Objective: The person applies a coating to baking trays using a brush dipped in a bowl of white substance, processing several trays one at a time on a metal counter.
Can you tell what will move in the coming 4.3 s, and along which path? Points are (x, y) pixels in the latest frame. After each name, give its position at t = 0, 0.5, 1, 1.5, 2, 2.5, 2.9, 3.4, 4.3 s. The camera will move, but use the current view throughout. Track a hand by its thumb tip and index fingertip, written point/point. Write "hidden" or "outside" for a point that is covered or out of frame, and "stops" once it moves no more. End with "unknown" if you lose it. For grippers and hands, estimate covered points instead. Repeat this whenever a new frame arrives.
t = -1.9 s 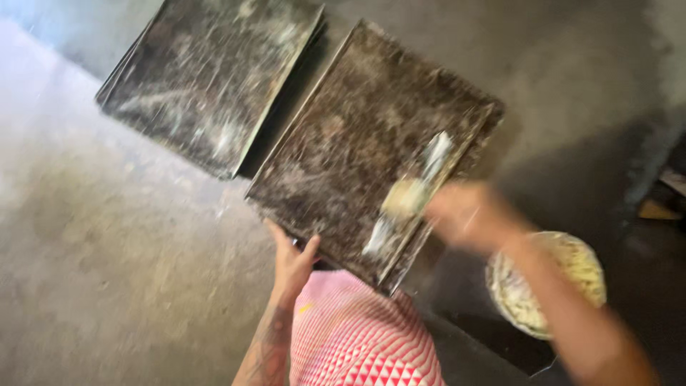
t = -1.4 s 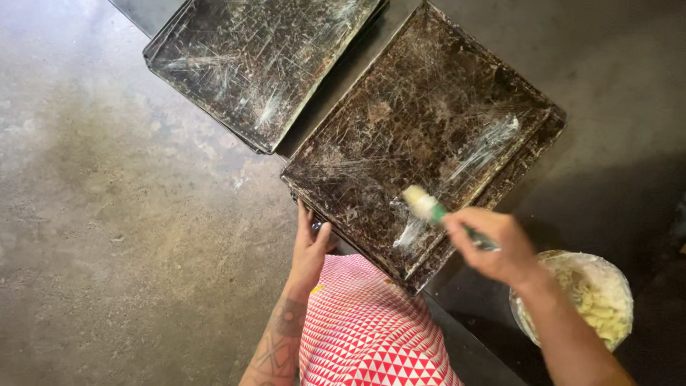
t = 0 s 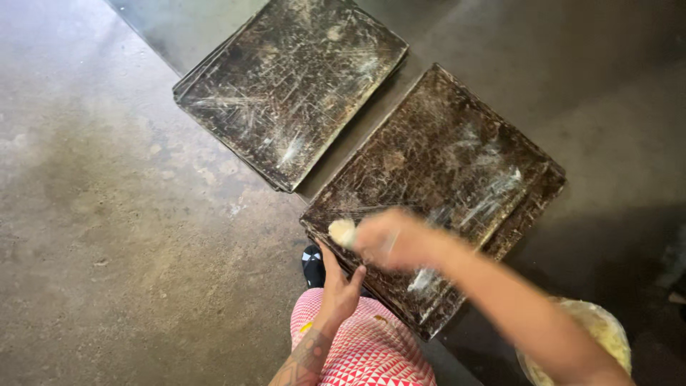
green-handled brush: (360, 238) (326, 228) (417, 219) (486, 297) (446, 290) (427, 267) (463, 314) (569, 361) (414, 342)
dark metal baking tray: (423, 193) (425, 186) (434, 185) (399, 178) (307, 117) (297, 74) (281, 77) stops
dark metal baking tray: hidden hidden hidden (435, 201) (435, 201) (435, 201) (435, 201) (431, 205) (422, 204)
left hand: (366, 270)/(321, 236) (365, 271)/(326, 239) (365, 256)/(319, 224) (282, 184)/(279, 176) (206, 142)/(191, 130) (203, 113)/(196, 101) (249, 208)/(249, 201) (336, 259)/(316, 227) (333, 265)/(297, 222)
right hand: (369, 240)/(369, 235) (332, 251)/(332, 245) (414, 244)/(414, 243) (523, 316)/(498, 303) (479, 308)/(464, 305) (445, 276)/(432, 273) (482, 334)/(471, 320) (579, 369)/(574, 368) (437, 358)/(439, 355)

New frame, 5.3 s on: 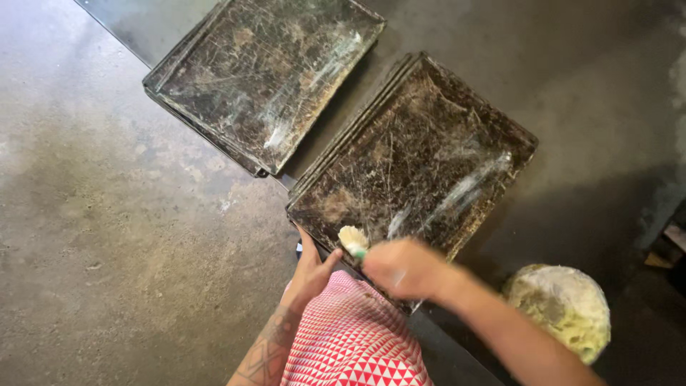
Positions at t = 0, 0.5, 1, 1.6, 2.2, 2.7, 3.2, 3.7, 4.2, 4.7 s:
green-handled brush: (360, 252) (333, 223) (344, 173) (371, 260) (495, 258) (390, 272) (579, 342) (578, 319) (455, 234) (436, 214)
dark metal baking tray: (416, 177) (409, 180) (415, 177) (417, 171) (348, 145) (263, 61) stops
left hand: (340, 250)/(298, 214) (339, 253)/(294, 217) (340, 254)/(295, 222) (332, 248)/(300, 218) (254, 189)/(231, 179) (197, 117)/(181, 109) (247, 213)/(252, 213) (351, 261)/(324, 229) (340, 250)/(325, 227) (339, 254)/(321, 226)
right hand: (371, 273)/(377, 271) (345, 230)/(347, 229) (334, 200)/(338, 196) (376, 282)/(375, 278) (524, 280)/(508, 270) (409, 285)/(403, 279) (602, 358)/(586, 350) (583, 319)/(579, 318) (455, 269)/(466, 269) (445, 247)/(447, 249)

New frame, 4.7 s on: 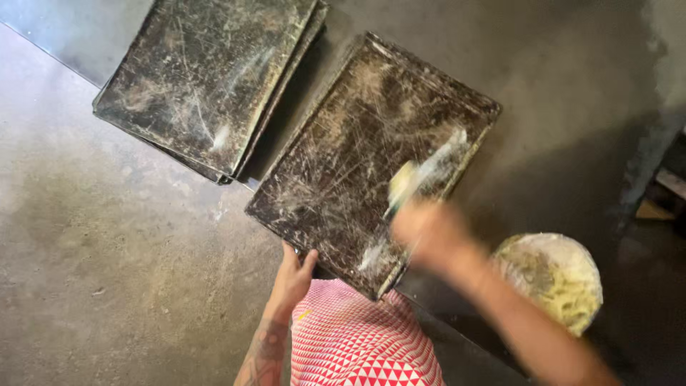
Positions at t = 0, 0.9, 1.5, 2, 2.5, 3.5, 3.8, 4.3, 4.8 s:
green-handled brush: (399, 199) (402, 126) (374, 88) (399, 146) (378, 239) (351, 234) (345, 267) (542, 298) (526, 251)
dark metal baking tray: (373, 168) (370, 169) (375, 174) (375, 172) (365, 177) (205, 75) (218, 68) (209, 72) (209, 72)
dark metal baking tray: hidden hidden hidden hidden hidden (366, 153) (366, 153) (380, 164) (389, 171)
left hand: (314, 250)/(295, 225) (319, 257)/(293, 227) (325, 259)/(287, 231) (323, 260)/(290, 236) (303, 248)/(301, 238) (163, 141)/(146, 136) (177, 137)/(149, 141) (314, 240)/(271, 224) (307, 243)/(296, 227)
right hand: (411, 231)/(413, 233) (392, 141)/(390, 147) (376, 87)/(379, 87) (401, 144)/(399, 147) (383, 246)/(382, 247) (377, 242)/(367, 236) (373, 270)/(358, 268) (563, 309)/(554, 305) (545, 266)/(539, 262)

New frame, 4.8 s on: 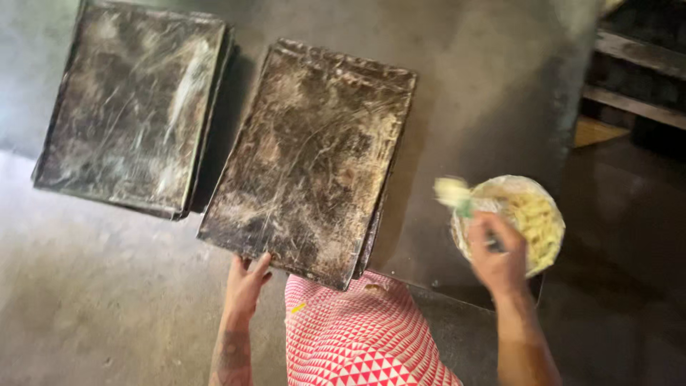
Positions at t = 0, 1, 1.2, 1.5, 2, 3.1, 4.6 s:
green-handled brush: (464, 207) (297, 246) (319, 187) (263, 225) (254, 180) (322, 152) (278, 285)
dark metal baking tray: (311, 166) (293, 170) (291, 167) (287, 171) (296, 172) (299, 166) (121, 121)
left hand: (266, 258)/(254, 244) (261, 262)/(238, 253) (264, 263)/(238, 259) (265, 267)/(238, 263) (279, 268)/(248, 254) (276, 260)/(246, 255) (93, 201)/(73, 203)
right hand: (485, 216)/(480, 213) (312, 283)/(312, 279) (334, 195)/(338, 196) (276, 257)/(277, 252) (264, 210)/(269, 210) (319, 182)/(325, 184) (296, 290)/(288, 284)

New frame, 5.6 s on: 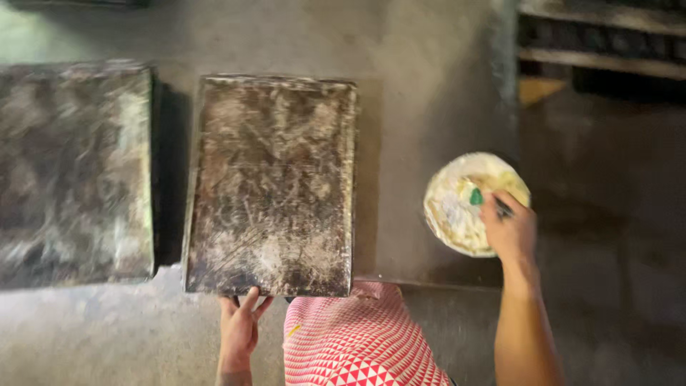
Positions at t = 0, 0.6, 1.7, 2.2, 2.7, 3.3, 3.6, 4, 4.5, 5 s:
green-handled brush: (477, 197) (306, 267) (250, 278) (221, 291) (189, 190) (270, 236) (318, 247) (384, 207) (323, 239) (310, 272)
dark metal baking tray: (272, 188) (257, 182) (264, 185) (267, 189) (275, 186) (267, 189) (271, 194) (226, 212) (57, 232) (81, 173)
left hand: (255, 290)/(233, 269) (247, 284)/(212, 272) (258, 288)/(230, 282) (268, 290)/(231, 282) (271, 284)/(240, 281) (258, 285)/(224, 278) (244, 283)/(254, 294) (165, 277)/(149, 271) (22, 319)/(12, 320) (55, 258)/(36, 271)
right hand: (485, 195)/(483, 195) (328, 289)/(335, 284) (266, 271)/(270, 270) (238, 287)/(238, 285) (213, 216)/(213, 211) (278, 253)/(285, 248) (327, 246)/(325, 251) (429, 206)/(400, 205) (353, 236)/(339, 237) (331, 266)/(325, 270)

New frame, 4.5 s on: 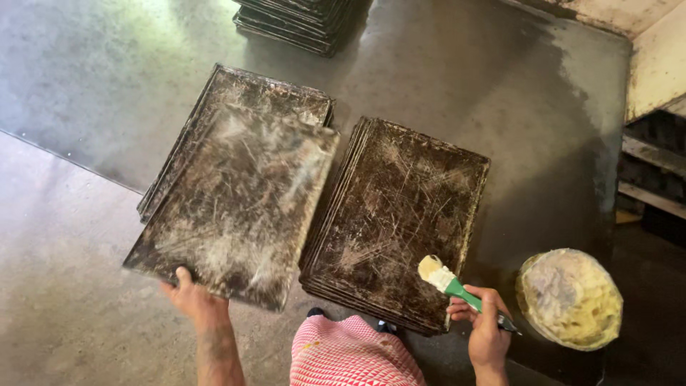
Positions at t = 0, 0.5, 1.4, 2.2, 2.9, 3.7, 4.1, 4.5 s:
green-handled brush: (454, 286) (435, 312) (582, 305) (445, 302) (426, 206) (338, 285) (343, 227) (450, 189)
dark metal baking tray: (241, 206) (248, 165) (238, 176) stops
dark metal baking tray: (399, 222) (399, 222) (405, 240) (395, 236) (389, 238) (387, 239) (390, 236) (384, 230)
left hand: (183, 268)/(165, 266) (198, 225)/(173, 231) (340, 311)/(314, 294) (341, 311)/(316, 292) (342, 316)/(307, 298) (351, 323)/(307, 302) (352, 320)/(310, 303) (350, 315)/(324, 295)
right hand: (491, 292)/(468, 289) (462, 312)/(447, 315) (594, 304)/(588, 303) (462, 313)/(458, 312) (416, 225)/(422, 229) (349, 291)/(354, 290) (345, 251)/(353, 252) (435, 208)/(433, 206)

